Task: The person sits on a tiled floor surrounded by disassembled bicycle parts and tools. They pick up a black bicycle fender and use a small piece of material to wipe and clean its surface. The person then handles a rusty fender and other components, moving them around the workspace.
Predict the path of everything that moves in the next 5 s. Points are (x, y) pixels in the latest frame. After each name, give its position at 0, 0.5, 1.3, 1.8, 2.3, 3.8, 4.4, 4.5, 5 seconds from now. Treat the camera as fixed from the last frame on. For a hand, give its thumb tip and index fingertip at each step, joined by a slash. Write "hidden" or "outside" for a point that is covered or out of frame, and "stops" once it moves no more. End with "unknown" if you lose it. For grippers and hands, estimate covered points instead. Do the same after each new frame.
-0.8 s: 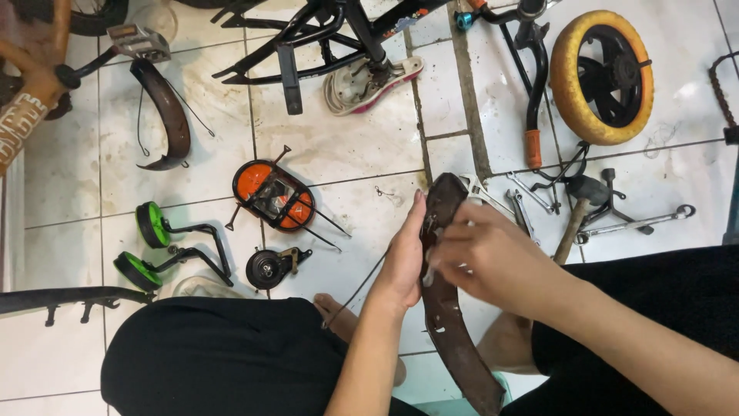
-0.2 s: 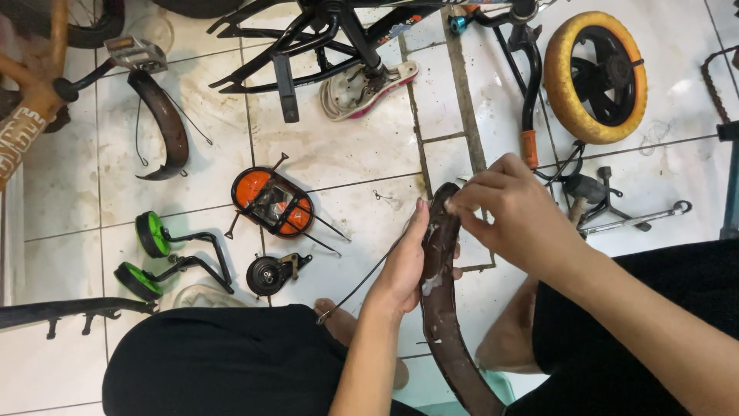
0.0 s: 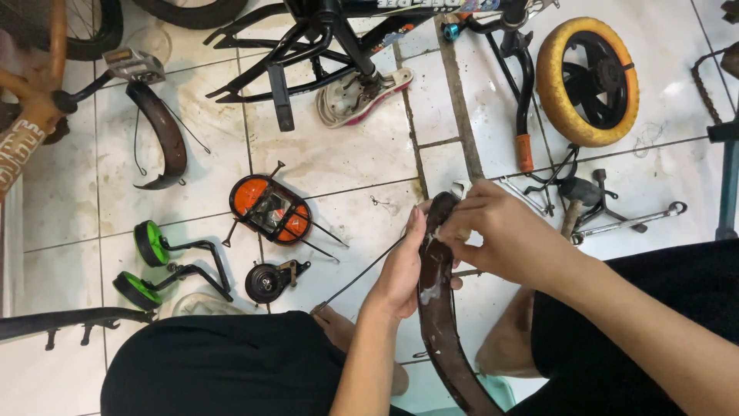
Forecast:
dark brown-black bicycle fender with wire stays: (436, 312) (433, 310) (434, 308) (434, 307) (443, 306) (423, 265) (422, 258) (419, 256) (410, 247)
small pale wiping pad: (438, 235) (435, 230) (432, 221) (423, 291) hidden (442, 294) (453, 292) (454, 292) (459, 291)
left hand: (415, 205)/(443, 204) (404, 210)/(439, 205) (402, 205)/(428, 200) (390, 204)/(429, 213) (418, 188)/(419, 196) (360, 200)/(431, 208) (345, 205)/(411, 198) (349, 207)/(409, 199) (342, 209)/(399, 190)
right hand: (454, 243)/(450, 243) (436, 250)/(435, 250) (442, 223)/(447, 230) (431, 284)/(438, 287) (444, 289)/(445, 290) (426, 305)/(447, 304) (445, 305)/(458, 304) (432, 293)/(444, 292) (445, 296)/(457, 295)

